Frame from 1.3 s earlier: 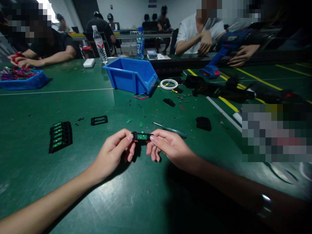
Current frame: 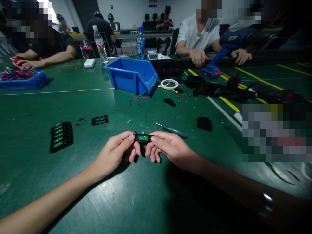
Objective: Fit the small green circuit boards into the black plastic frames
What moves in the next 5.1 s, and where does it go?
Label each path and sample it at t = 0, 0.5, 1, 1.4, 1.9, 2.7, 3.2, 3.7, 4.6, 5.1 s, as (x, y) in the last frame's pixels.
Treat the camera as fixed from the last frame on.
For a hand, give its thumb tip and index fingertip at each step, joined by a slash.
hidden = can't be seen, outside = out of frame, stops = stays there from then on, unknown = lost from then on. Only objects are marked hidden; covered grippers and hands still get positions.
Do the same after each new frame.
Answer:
left hand: (136, 136)/(139, 148) (137, 137)/(140, 148) (139, 139)/(142, 146) (139, 140)/(142, 138) (138, 140)/(142, 138) (137, 138)/(141, 138) (137, 138)/(141, 138) (137, 136)/(140, 142) (140, 143)/(142, 146) (139, 142)/(142, 148)
right hand: (149, 138)/(147, 147) (151, 136)/(144, 138) (152, 135)/(144, 135) (152, 136)/(145, 138) (152, 137)/(145, 137) (152, 136)/(145, 138) (151, 137)/(144, 139) (152, 136)/(144, 138) (153, 135)/(147, 138) (152, 134)/(150, 146)

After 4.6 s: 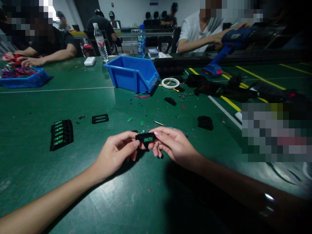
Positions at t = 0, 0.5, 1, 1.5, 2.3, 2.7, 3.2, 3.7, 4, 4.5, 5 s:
left hand: (141, 141)/(143, 145) (140, 140)/(142, 146) (140, 140)/(142, 147) (138, 140)/(141, 146) (137, 139)/(140, 147) (137, 138)/(138, 141) (135, 136)/(136, 143) (135, 136)/(134, 144) (135, 137)/(136, 138) (136, 137)/(137, 141) (135, 135)/(139, 141)
right hand: (154, 133)/(148, 136) (153, 132)/(150, 145) (153, 133)/(150, 146) (152, 133)/(150, 145) (153, 134)/(152, 146) (152, 134)/(152, 146) (152, 134)/(152, 145) (152, 134)/(152, 143) stops

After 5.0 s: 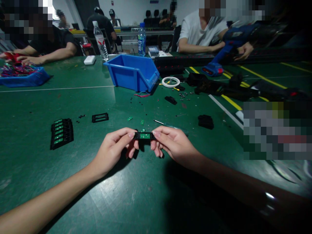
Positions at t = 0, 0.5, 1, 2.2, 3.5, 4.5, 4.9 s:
left hand: (136, 133)/(140, 140) (135, 133)/(141, 141) (135, 133)/(141, 141) (137, 134)/(139, 142) (139, 137)/(142, 130) stops
right hand: (152, 132)/(152, 141) (153, 132)/(152, 141) (154, 132)/(153, 142) (153, 132)/(152, 141) (152, 135)/(147, 129) (149, 139)/(147, 130) (148, 139)/(144, 134)

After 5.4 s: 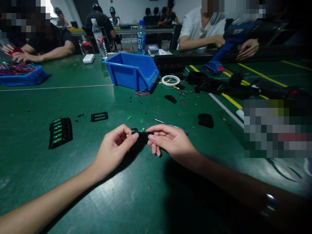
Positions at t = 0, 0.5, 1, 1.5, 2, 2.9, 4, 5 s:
left hand: (139, 134)/(132, 142) (139, 136)/(132, 144) (140, 137)/(132, 144) (141, 139)/(132, 145) (141, 140)/(133, 147) (140, 138)/(135, 135) (136, 132)/(138, 132) (137, 132)/(136, 142)
right hand: (148, 137)/(145, 132) (147, 138)/(146, 135) (147, 140)/(146, 136) (148, 136)/(146, 134) (148, 138)/(145, 137) (150, 134)/(148, 129) (152, 133)/(148, 129) (153, 132)/(150, 129)

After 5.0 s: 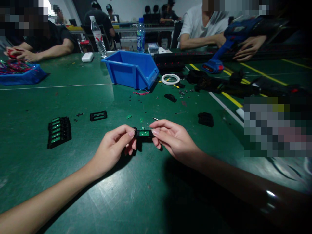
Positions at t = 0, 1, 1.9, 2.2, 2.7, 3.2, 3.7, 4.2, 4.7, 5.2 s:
black plastic housing with green circuit board: (144, 134) (144, 135) (145, 135) (141, 139) (141, 139) (82, 159) (59, 148) (58, 144) stops
left hand: (137, 131)/(135, 142) (137, 133)/(136, 141) (137, 137)/(140, 132) (142, 145)/(143, 140) (143, 149)/(143, 145) (75, 172)/(77, 161) (50, 160)/(53, 151) (48, 157)/(52, 149) (52, 153)/(55, 149) (51, 153)/(54, 149)
right hand: (153, 131)/(150, 128) (153, 129)/(148, 128) (152, 130)/(149, 128) (150, 134)/(147, 132) (149, 135)/(146, 134) (148, 138)/(144, 137) (146, 138)/(142, 136) stops

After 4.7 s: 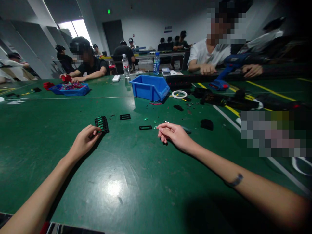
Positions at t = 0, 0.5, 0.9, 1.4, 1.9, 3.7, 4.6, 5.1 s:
open black plastic frame: (146, 128) (146, 128) (146, 128) (146, 128) (147, 131) (145, 121) stops
black plastic housing: hidden hidden hidden hidden hidden (204, 122) (161, 136) (162, 134)
left hand: (102, 134)/(102, 133) (101, 134)/(102, 133) (101, 134)/(101, 132) (143, 124)/(142, 123) (148, 130)/(150, 127) (159, 140)/(161, 138) (153, 131)/(152, 132) (152, 131)/(157, 126)
right hand: (159, 129)/(157, 130) (159, 129)/(157, 130) (159, 129)/(157, 130) (161, 128)/(158, 127) (159, 132)/(154, 127) (208, 125)/(209, 127) (161, 140)/(158, 135) (163, 138)/(160, 134)

